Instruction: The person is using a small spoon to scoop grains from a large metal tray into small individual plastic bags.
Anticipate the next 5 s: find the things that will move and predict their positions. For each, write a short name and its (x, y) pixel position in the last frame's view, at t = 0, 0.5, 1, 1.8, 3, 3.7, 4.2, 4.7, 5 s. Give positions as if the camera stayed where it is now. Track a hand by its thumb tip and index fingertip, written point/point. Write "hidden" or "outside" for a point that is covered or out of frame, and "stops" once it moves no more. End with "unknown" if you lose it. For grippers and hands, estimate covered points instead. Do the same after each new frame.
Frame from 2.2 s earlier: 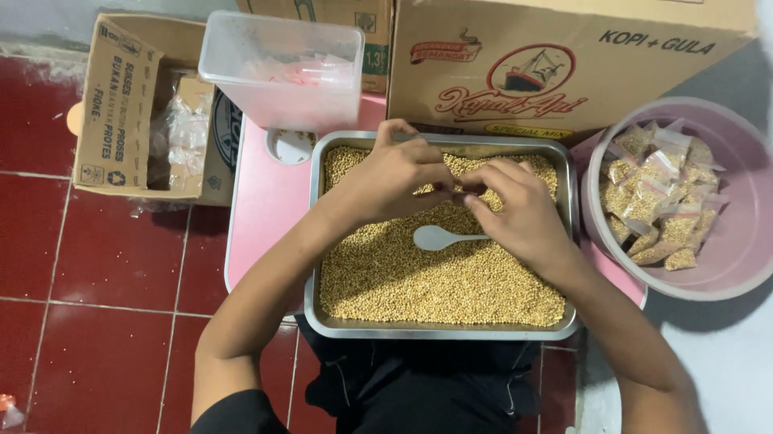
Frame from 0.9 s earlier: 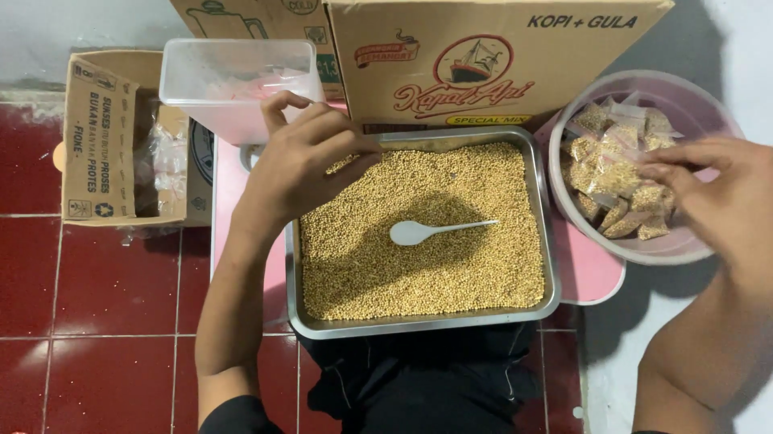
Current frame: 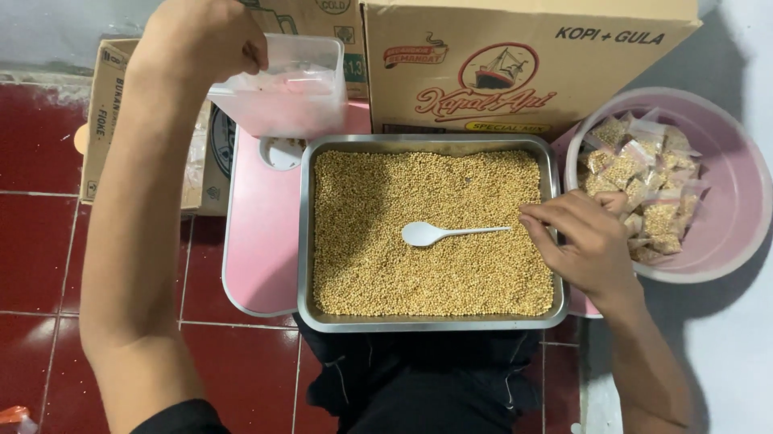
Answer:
small clear zip bag: hidden hidden hidden (452, 149) (451, 190) (446, 191) (438, 193) (422, 171) (419, 161)
left hand: (246, 58)/(258, 50) (248, 59)/(264, 53) (273, 39)/(276, 36) (447, 156)/(455, 122) (448, 196)/(457, 193) (444, 200)/(454, 194) (446, 212)/(447, 190) (423, 197)/(435, 164) (425, 188)/(432, 149)
right hand: (526, 217)/(523, 213) (516, 211)/(512, 209) (507, 212)/(501, 213) (469, 145)/(470, 141) (452, 202)/(448, 200) (443, 206)/(444, 207) (446, 212)/(439, 207) (481, 240)/(478, 228) (474, 240)/(471, 230)

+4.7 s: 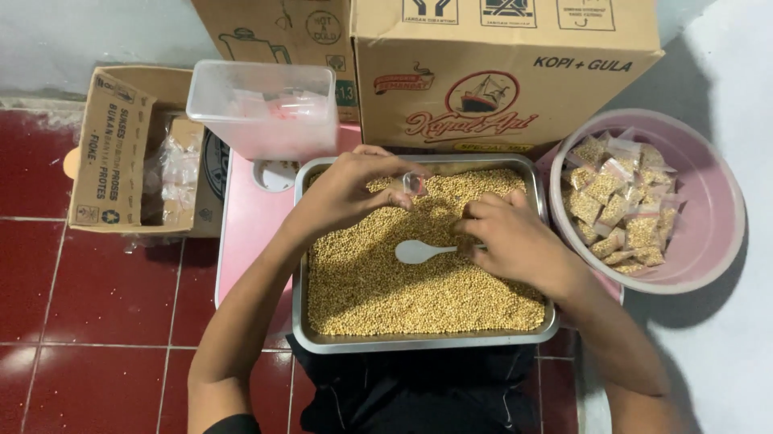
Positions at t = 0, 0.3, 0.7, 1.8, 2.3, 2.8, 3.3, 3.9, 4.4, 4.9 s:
white plastic spoon: (431, 251) (430, 247) (456, 223) (364, 200) (432, 224) (444, 204) (441, 201) (440, 198) (439, 193) (440, 248)
small clear zip bag: (411, 183) (408, 174) (398, 169) (378, 156) (397, 190) (400, 199) (400, 197) (401, 196) (404, 196) (411, 197)
left hand: (413, 208)/(423, 176) (414, 199)/(420, 163) (406, 196)/(413, 154) (394, 170)/(392, 135) (404, 208)/(416, 176) (406, 215)/(414, 195) (409, 224)/(418, 189) (413, 219)/(418, 189) (414, 220)/(417, 185) (413, 223)/(430, 190)
right hand: (469, 249)/(466, 237) (463, 250)/(459, 240) (489, 229)/(494, 218) (391, 197)/(397, 202) (477, 227)/(473, 221) (490, 207)/(482, 194) (491, 202)/(479, 187) (485, 195)/(473, 181) (479, 186)/(461, 170) (481, 248)/(466, 238)

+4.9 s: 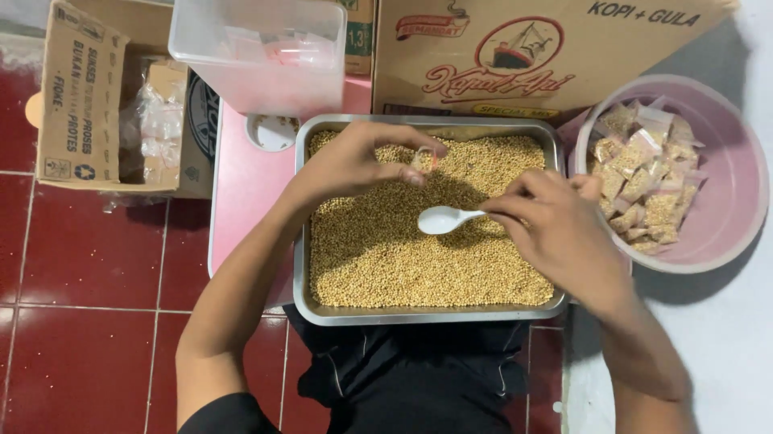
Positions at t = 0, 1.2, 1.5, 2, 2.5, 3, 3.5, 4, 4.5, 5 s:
white plastic spoon: (455, 217) (430, 216) stops
small clear zip bag: (424, 160) (422, 185) (420, 190) (417, 192) (421, 190) (435, 181) (426, 175) (445, 176) (444, 189) (445, 204)
left hand: (426, 189)/(444, 152) (422, 207)/(442, 179) (424, 211)/(441, 185) (423, 211)/(439, 186) (419, 212)/(444, 174) (420, 198)/(417, 192) (429, 185)/(433, 170) (434, 186)/(437, 175) (435, 194)/(435, 191) (434, 203)/(440, 201)
right hand: (496, 216)/(480, 206) (424, 188)/(427, 188) (427, 194)/(426, 198) (427, 194)/(418, 190) (434, 195)/(428, 191) (444, 186)/(439, 163) (451, 179)/(427, 167) (447, 181)/(448, 167) (451, 190)/(450, 187) (462, 201)/(454, 201)

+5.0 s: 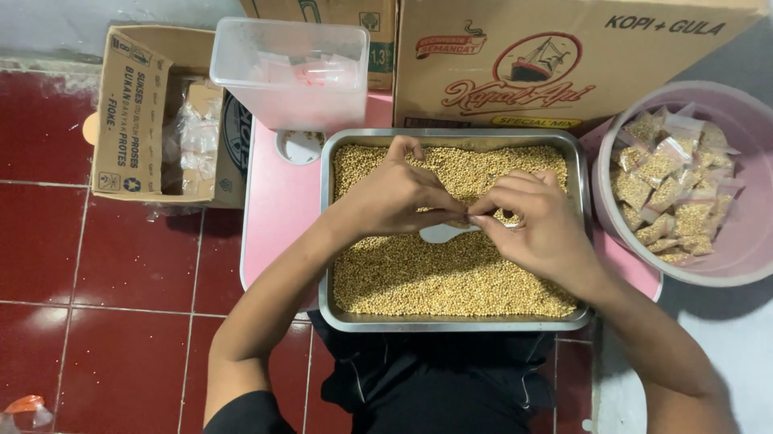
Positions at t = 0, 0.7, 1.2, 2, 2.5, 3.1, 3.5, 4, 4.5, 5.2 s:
white plastic spoon: (451, 231) (451, 231) (451, 231) (451, 231) (451, 231) (451, 231) (451, 233) (457, 271) (412, 275) (454, 249)
small clear zip bag: hidden hidden hidden (458, 153) (447, 173) (452, 193) (447, 162) (439, 163) (438, 164) (425, 182)
left hand: (453, 218)/(459, 216) (244, 24)/(253, 17) (273, 12)/outside (448, 160)/(460, 132) (453, 190)/(455, 155) (454, 211)/(460, 198) (444, 179)/(459, 163) (436, 177)/(453, 156) (434, 180)/(448, 151) (427, 207)/(439, 172)
right hand: (480, 217)/(472, 217) (658, 217)/(688, 186) (550, 237)/(549, 224) (461, 166)/(459, 168) (485, 155)/(478, 155) (464, 204)/(447, 200) (492, 244)/(494, 237) (505, 278)/(503, 277) (452, 272)/(444, 263) (508, 258)/(489, 243)

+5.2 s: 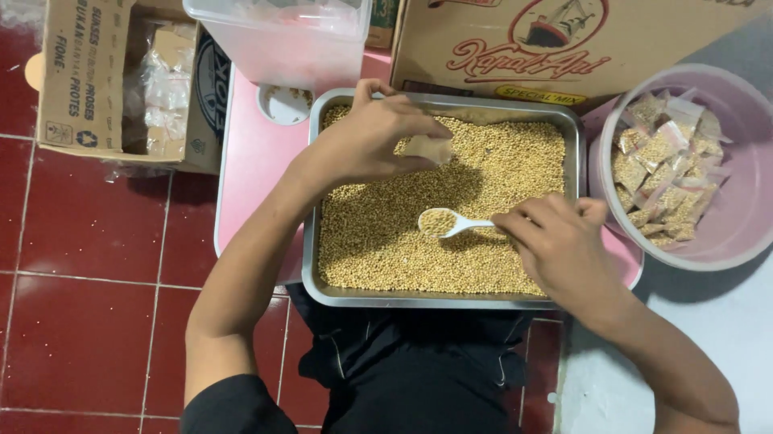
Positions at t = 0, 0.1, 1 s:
white plastic spoon: (457, 222) (478, 211) (487, 178)
small clear zip bag: (429, 149) (426, 156) (436, 175)
left hand: (429, 177)/(444, 140) (428, 182)/(440, 148) (444, 197)/(447, 173)
right hand: (510, 233)/(492, 217) (540, 219)/(518, 209) (535, 193)/(521, 172)

